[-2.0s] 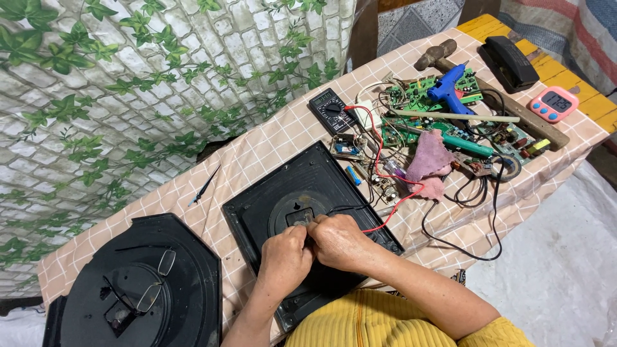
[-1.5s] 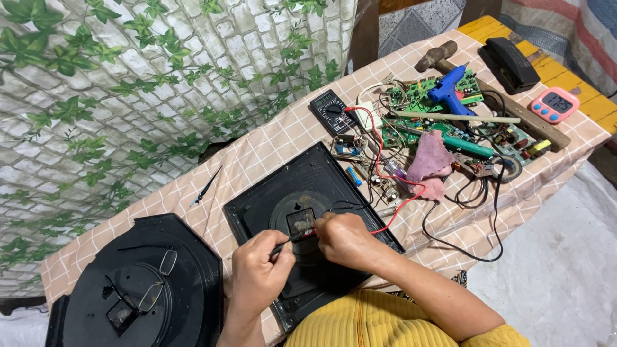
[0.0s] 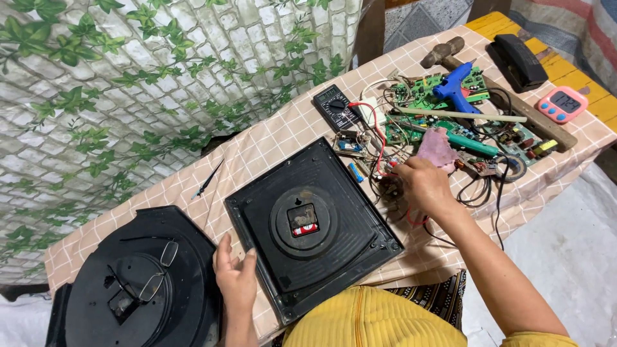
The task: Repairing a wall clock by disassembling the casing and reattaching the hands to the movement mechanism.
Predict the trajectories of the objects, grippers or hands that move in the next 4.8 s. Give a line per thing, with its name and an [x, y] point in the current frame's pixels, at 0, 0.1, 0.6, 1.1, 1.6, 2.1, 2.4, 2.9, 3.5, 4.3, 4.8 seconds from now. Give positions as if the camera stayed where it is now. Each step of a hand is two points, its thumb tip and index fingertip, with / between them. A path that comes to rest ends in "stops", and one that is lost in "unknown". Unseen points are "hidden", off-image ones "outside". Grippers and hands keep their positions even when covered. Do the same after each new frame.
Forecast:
square maroon wall clock: [308, 226] [308, 226] [308, 226] [306, 226] [267, 193] [270, 231] [275, 227] [279, 233] [260, 229] [298, 235] [294, 234]
red multimeter probe: [393, 165] [391, 166] [378, 171] stops
left hand: [251, 252]/[227, 234] [249, 258]/[228, 242] [251, 249]/[238, 238] [244, 244]/[238, 235] [207, 213]/[218, 208] [205, 216]/[209, 204] [211, 234]/[212, 219] [208, 257]/[207, 235] [200, 246]/[195, 211] [254, 275]/[229, 248] [197, 197]/[198, 195]
right hand: [412, 176]/[394, 167] [404, 182]/[392, 168] [348, 234]/[354, 198] [360, 206]/[363, 184] [352, 232]/[348, 208] [318, 311]/[299, 299] [321, 292]/[303, 289] [323, 286]/[307, 282] [321, 235]/[313, 232] [361, 191]/[333, 193] [358, 196]/[329, 194]

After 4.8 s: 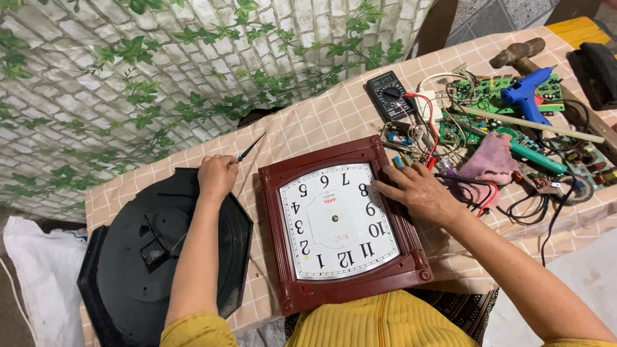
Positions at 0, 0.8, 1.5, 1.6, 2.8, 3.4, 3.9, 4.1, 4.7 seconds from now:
set of thin clock hands: [249, 149] [251, 145] [250, 147] [250, 147] [358, 214] [366, 222] [361, 226] [360, 228] [356, 230]
left hand: [237, 164]/[237, 162] [241, 159]/[237, 156] [239, 161]/[237, 159] [239, 161]/[237, 160] [344, 234]/[343, 228] [344, 235]/[352, 235] [348, 238]/[352, 238] [349, 243]/[351, 242] [346, 249]/[349, 247]
right hand: [404, 191]/[375, 184] [411, 205]/[380, 192] [408, 223]/[383, 211] [408, 224]/[384, 213] [354, 228]/[351, 225] [358, 227]/[357, 225] [353, 228]/[354, 228] [352, 229]/[355, 231] [347, 238]/[347, 234]

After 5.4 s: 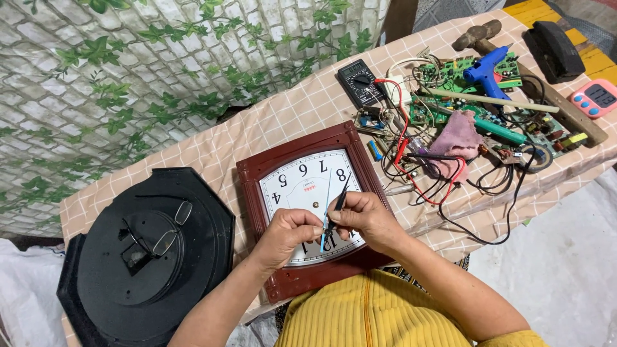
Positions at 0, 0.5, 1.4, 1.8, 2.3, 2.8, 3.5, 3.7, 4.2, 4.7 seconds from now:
set of thin clock hands: [335, 212] [335, 213] [338, 215] [339, 216] [339, 218] [340, 219] stops
right hand: [331, 214]/[329, 213] [330, 215]/[330, 214] [335, 214]/[332, 211] [334, 216]/[332, 213] [334, 217]/[334, 214] [335, 219]/[334, 216] [338, 223]/[337, 219] [342, 224]/[340, 220] [346, 221]/[344, 217] [348, 218]/[345, 214]

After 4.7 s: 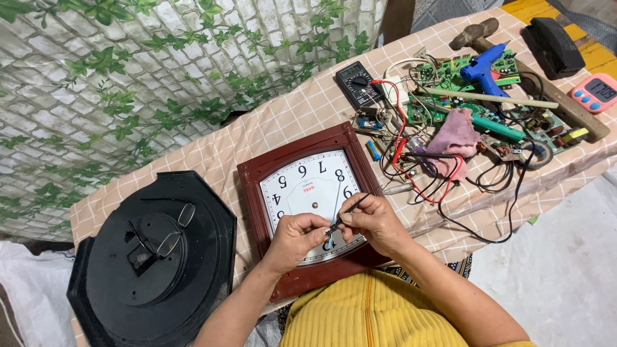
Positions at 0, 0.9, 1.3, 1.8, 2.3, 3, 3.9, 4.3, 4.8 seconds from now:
set of thin clock hands: [340, 218] [341, 218] [340, 218] [343, 215] [345, 216] [343, 212] [339, 205] stops
right hand: [344, 216]/[342, 212] [344, 218]/[342, 213] [344, 220]/[342, 213] [345, 218]/[345, 212] [343, 223]/[344, 213] [340, 222]/[344, 213] [339, 223]/[342, 225] stops

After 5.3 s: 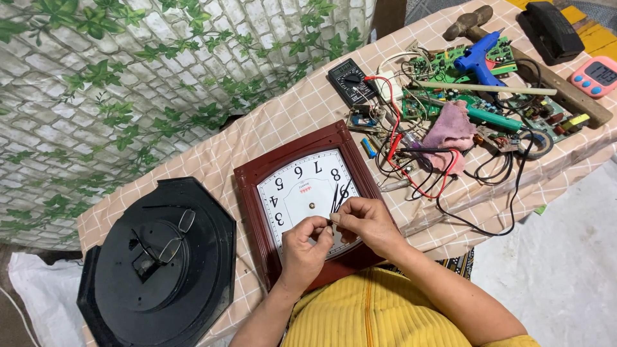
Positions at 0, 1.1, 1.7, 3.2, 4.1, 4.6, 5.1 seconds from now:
set of thin clock hands: [336, 205] [334, 214] [336, 214] [338, 221] [342, 227] [331, 220] [322, 197]
left hand: [330, 229]/[332, 229] [334, 235]/[333, 230] [333, 231]/[335, 231] [338, 244]/[337, 237] [335, 244]/[338, 243] [326, 237]/[329, 237] [304, 203]/[305, 202]
right hand: [332, 216]/[342, 224] [334, 220]/[344, 229] [341, 218]/[347, 223] [340, 229]/[348, 233] [339, 241]/[339, 242] [329, 232]/[331, 235] [365, 226]/[361, 211]

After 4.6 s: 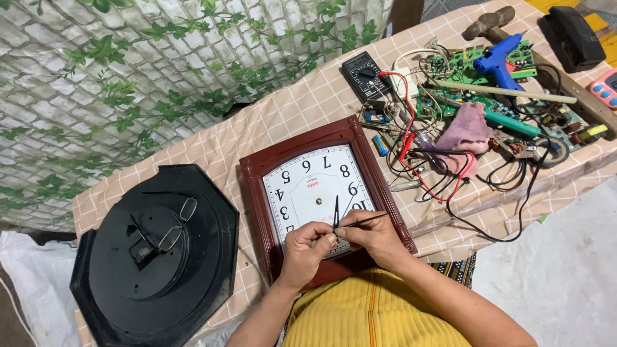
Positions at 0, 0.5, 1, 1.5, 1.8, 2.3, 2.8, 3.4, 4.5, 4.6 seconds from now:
set of thin clock hands: [340, 219] [330, 194] [330, 196] [330, 196] [331, 196] [333, 196] [326, 188] [350, 210] [350, 221] [350, 221]
left hand: [334, 236]/[337, 236] [311, 199]/[312, 199] [313, 201]/[315, 202] [314, 201]/[315, 202] [316, 202]/[316, 202] [316, 200]/[316, 202] [316, 202]/[315, 200] [344, 230]/[343, 223] [344, 233]/[345, 236] [344, 233]/[345, 237]
right hand: [337, 231]/[340, 234] [373, 227]/[369, 210] [350, 212]/[348, 202] [343, 215]/[342, 212] [344, 216]/[343, 211] [346, 219]/[342, 211] [379, 206]/[375, 199] [346, 221]/[348, 218] [350, 231]/[354, 225] [351, 232]/[354, 225]

